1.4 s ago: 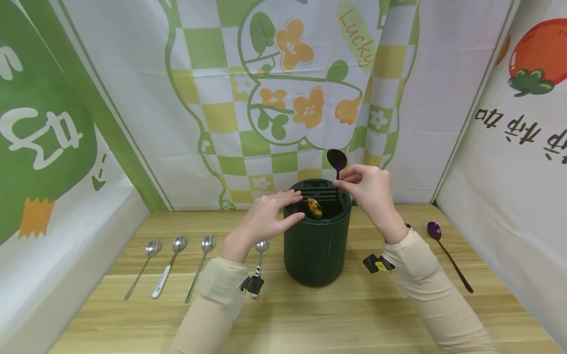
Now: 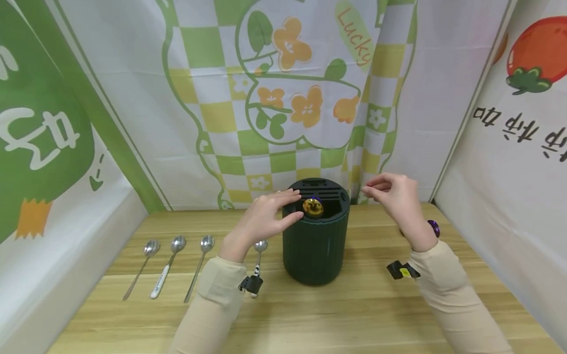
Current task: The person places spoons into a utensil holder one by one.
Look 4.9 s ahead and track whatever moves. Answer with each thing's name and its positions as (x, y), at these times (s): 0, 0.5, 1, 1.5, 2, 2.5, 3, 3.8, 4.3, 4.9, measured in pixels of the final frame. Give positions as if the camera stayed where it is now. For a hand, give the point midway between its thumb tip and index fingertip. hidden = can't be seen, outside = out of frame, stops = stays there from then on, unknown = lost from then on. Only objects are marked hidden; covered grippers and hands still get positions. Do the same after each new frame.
right hand: (355, 187) (366, 199) (376, 208) (384, 215) (391, 225) (399, 234) (401, 239) (401, 244) stops

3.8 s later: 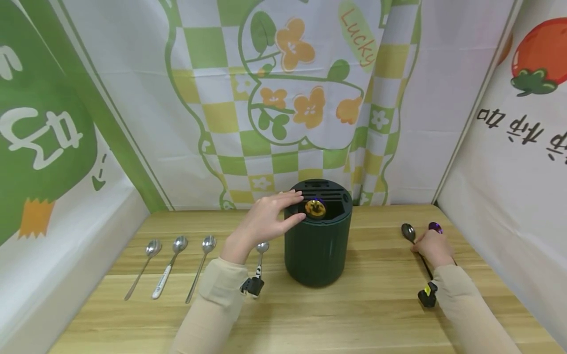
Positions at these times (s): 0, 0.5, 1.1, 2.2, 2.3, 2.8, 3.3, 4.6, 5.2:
black long-handled spoon: (421, 255) (420, 255) (418, 254) (416, 255) (415, 254) (413, 248) (412, 243) (404, 227) (398, 221)
right hand: (404, 245) (405, 244) (403, 247) (400, 247) (400, 246) (401, 243) (398, 233) (389, 216) (384, 210)

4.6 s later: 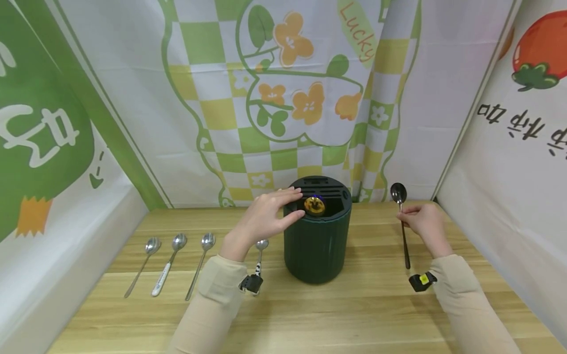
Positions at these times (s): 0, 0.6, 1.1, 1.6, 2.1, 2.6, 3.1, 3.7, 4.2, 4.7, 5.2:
black long-handled spoon: (403, 224) (398, 218) (395, 214) (391, 207) (388, 202) (384, 196) (379, 192) (372, 187) (367, 180) (360, 170) (354, 162)
right hand: (388, 213) (384, 207) (380, 202) (377, 197) (375, 192) (370, 187) (365, 183) (360, 179) (353, 173) (347, 164) (341, 156)

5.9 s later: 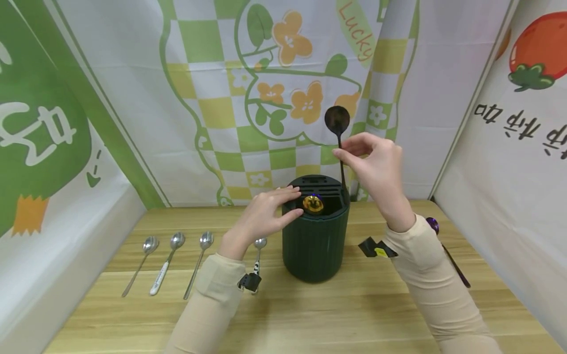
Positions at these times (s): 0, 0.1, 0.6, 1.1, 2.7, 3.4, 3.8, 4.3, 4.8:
black long-handled spoon: (340, 153) (339, 153) (335, 155) (336, 159) (327, 164) (325, 168) stops
right hand: (329, 150) (328, 149) (323, 152) (324, 156) (318, 171) (316, 177) (316, 179) stops

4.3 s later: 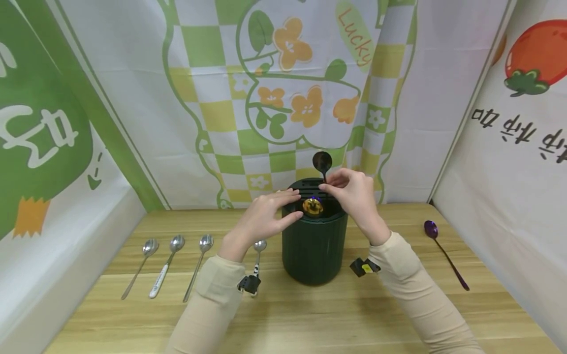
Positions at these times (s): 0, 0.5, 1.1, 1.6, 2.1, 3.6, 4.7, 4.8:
right hand: (315, 183) (314, 185) (316, 187) (317, 190) (332, 189) (396, 210) (423, 234) (424, 235)

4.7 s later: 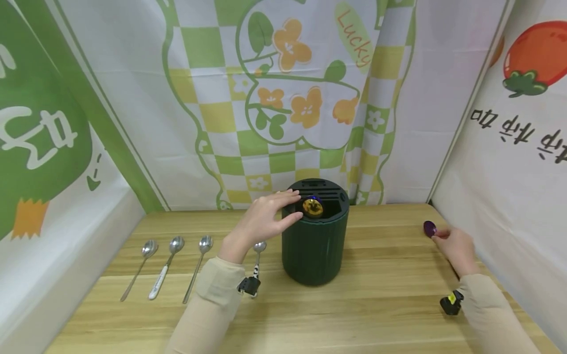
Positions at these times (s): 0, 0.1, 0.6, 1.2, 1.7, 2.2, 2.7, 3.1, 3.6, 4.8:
shiny purple long-handled spoon: (431, 232) (431, 232) (431, 232) (439, 251) (440, 252) (440, 251) (440, 252) (441, 252) (443, 252) (438, 247)
right hand: (423, 235) (424, 235) (430, 241) (429, 248) (431, 248) (435, 247) (431, 251) (430, 251) (429, 250) (426, 246)

